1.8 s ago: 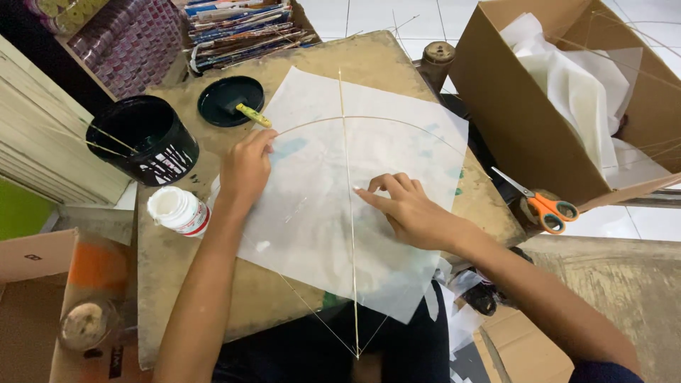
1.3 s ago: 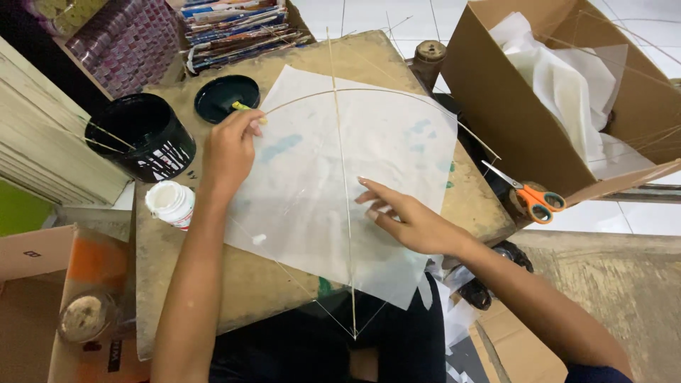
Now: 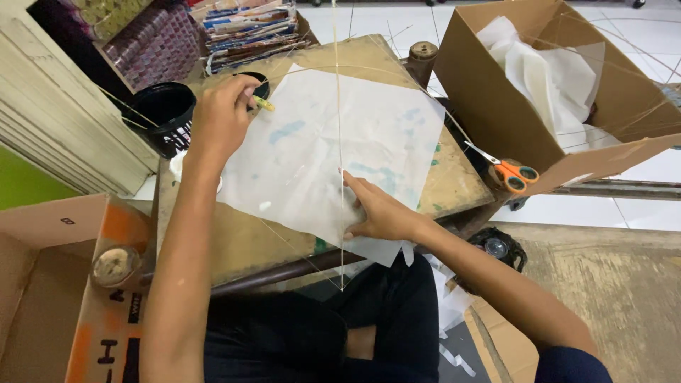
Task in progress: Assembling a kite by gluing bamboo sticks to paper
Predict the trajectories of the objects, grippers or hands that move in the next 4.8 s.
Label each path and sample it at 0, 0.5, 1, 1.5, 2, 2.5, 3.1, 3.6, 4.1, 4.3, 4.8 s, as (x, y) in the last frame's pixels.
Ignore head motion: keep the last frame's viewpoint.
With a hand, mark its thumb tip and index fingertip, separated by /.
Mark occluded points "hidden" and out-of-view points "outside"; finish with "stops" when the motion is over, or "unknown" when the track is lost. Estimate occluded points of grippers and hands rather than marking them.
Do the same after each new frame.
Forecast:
bamboo kite frame: (340, 149) (343, 141) (336, 125) (330, 134) (338, 120) (340, 100) (337, 100) (332, 108) (335, 115) stops
left hand: (247, 87)/(259, 87) (245, 79)/(256, 78) (241, 51)/(256, 53) (231, 63)/(244, 65) (228, 43)/(242, 43) (237, 23)/(252, 23) (243, 35)/(255, 31) (241, 47)/(251, 41) (245, 60)/(261, 46) (248, 62)/(262, 46) (246, 55)/(258, 44)
right hand: (351, 237)/(344, 172) (359, 200)/(362, 150) (366, 197)/(358, 156) (355, 219)/(349, 169) (363, 204)/(367, 148) (365, 162)/(364, 109) (338, 157)/(336, 118) (328, 164)/(339, 126) (328, 151)/(343, 110) (320, 137)/(339, 94) (329, 174)/(340, 124)

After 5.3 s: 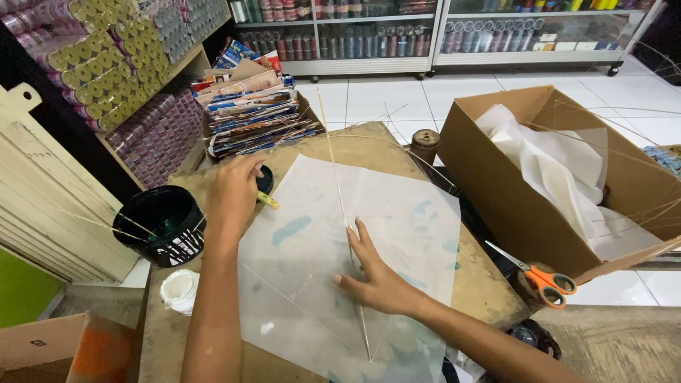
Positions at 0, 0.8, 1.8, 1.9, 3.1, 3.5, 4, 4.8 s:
bamboo kite frame: (346, 221) (345, 226) (351, 231) (351, 229) (343, 238) (355, 231) (348, 235) (348, 239)
left hand: (247, 177)/(266, 160) (257, 171)/(272, 163) (260, 176)/(274, 168) (260, 177)/(273, 168) (259, 179)/(274, 169) (253, 185)/(272, 167) (255, 182)/(271, 163) (262, 181)/(276, 168)
right hand: (338, 279)/(349, 225) (336, 218)/(337, 181) (334, 198)/(344, 165) (335, 186)/(339, 151) (337, 189)/(339, 162) (334, 143)/(332, 112) (340, 174)/(337, 152) (340, 171)/(343, 150)

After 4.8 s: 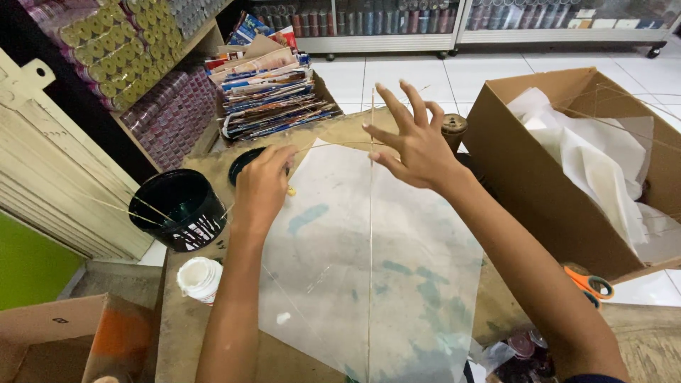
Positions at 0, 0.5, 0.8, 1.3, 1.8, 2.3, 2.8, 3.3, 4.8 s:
bamboo kite frame: (371, 229) (375, 227) (369, 235) (376, 235) (369, 236) (313, 223) (321, 223) (322, 233) (353, 202)
left hand: (283, 166)/(298, 152) (286, 165)/(302, 155) (287, 165)/(303, 157) (289, 165)/(303, 155) (305, 165)/(311, 157) (349, 217)/(341, 159) outside/(546, 378) outside (90, 179)/(88, 186)
right hand: (366, 157)/(369, 134) (372, 125)/(374, 105) (385, 151)/(383, 137) (429, 152)/(426, 108) (467, 173)/(454, 120) (399, 139)/(401, 81) (365, 118)/(369, 66) (369, 139)/(368, 67) (489, 123)/(499, 80)

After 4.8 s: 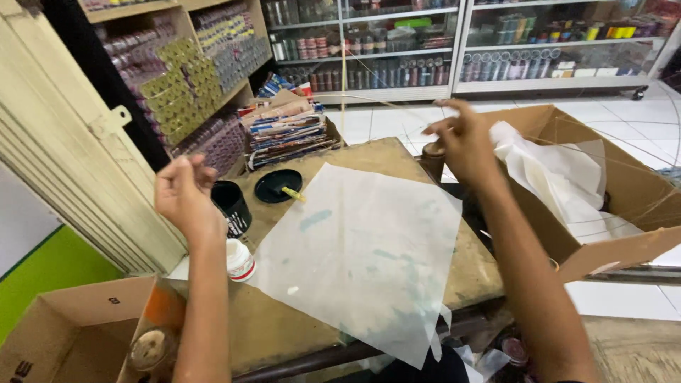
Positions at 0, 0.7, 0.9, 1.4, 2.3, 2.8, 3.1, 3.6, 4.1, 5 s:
bamboo kite frame: (343, 181) (389, 234) (385, 239) (373, 247) (368, 258) (368, 263) stops
left hand: (185, 160)/(183, 164) (279, 233)/(280, 235) (273, 238)/(272, 238) (262, 251)/(262, 251) (255, 260)/(255, 259) (260, 264)/(259, 266) (263, 262)/(262, 264) (262, 264)/(261, 266) (264, 264)/(262, 267) (269, 268)/(265, 269)
right hand: (433, 130)/(435, 103) (430, 161)/(429, 149) (428, 166)/(424, 155) (414, 182)/(409, 167) (407, 191)/(402, 179) (408, 194)/(404, 183) (409, 196)/(404, 184) stops

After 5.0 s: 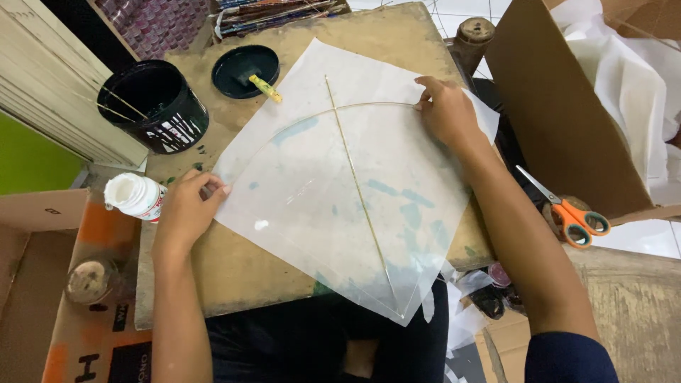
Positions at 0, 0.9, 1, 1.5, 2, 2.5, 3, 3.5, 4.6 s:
bamboo kite frame: (358, 186) (357, 185) (357, 185) (357, 185) (354, 184) (352, 176) (354, 164) (354, 170) (354, 170)
white translucent kite paper sheet: (349, 176) (349, 176) (349, 176) (349, 176) (347, 179) (347, 172) (348, 163) (350, 164) (346, 157)
left hand: (228, 191)/(223, 192) (247, 150)/(247, 144) (253, 144)/(253, 137) (257, 124)/(251, 122) (261, 118)/(259, 122) (268, 110)/(266, 112) (265, 99)/(260, 99) (293, 122)/(289, 97) (322, 146)/(329, 125)
right hand: (422, 106)/(417, 85) (407, 89)/(404, 68) (401, 91)/(396, 70) (387, 83)/(386, 55) (384, 80)/(384, 51) (385, 70)/(384, 46) (386, 60)/(384, 33) (364, 100)/(354, 73) (359, 179)/(345, 147)

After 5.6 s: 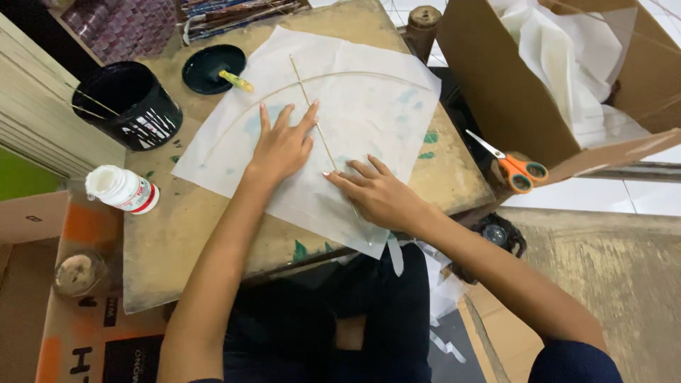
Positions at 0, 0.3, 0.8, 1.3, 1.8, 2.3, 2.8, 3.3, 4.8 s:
left hand: (309, 139)/(318, 105) (308, 140)/(318, 108) (318, 136)/(321, 103) (329, 185)/(343, 158) (328, 200)/(346, 170) (328, 200)/(345, 171) (307, 156)/(316, 133) (308, 165)/(318, 147) (296, 114)/(303, 90)
right hand: (352, 194)/(330, 175) (365, 211)/(338, 192) (373, 234)/(341, 211) (375, 238)/(344, 215) (376, 246)/(347, 224) (386, 268)/(358, 248) (363, 195)/(340, 162) (347, 168)/(319, 138) (325, 122)/(307, 75)

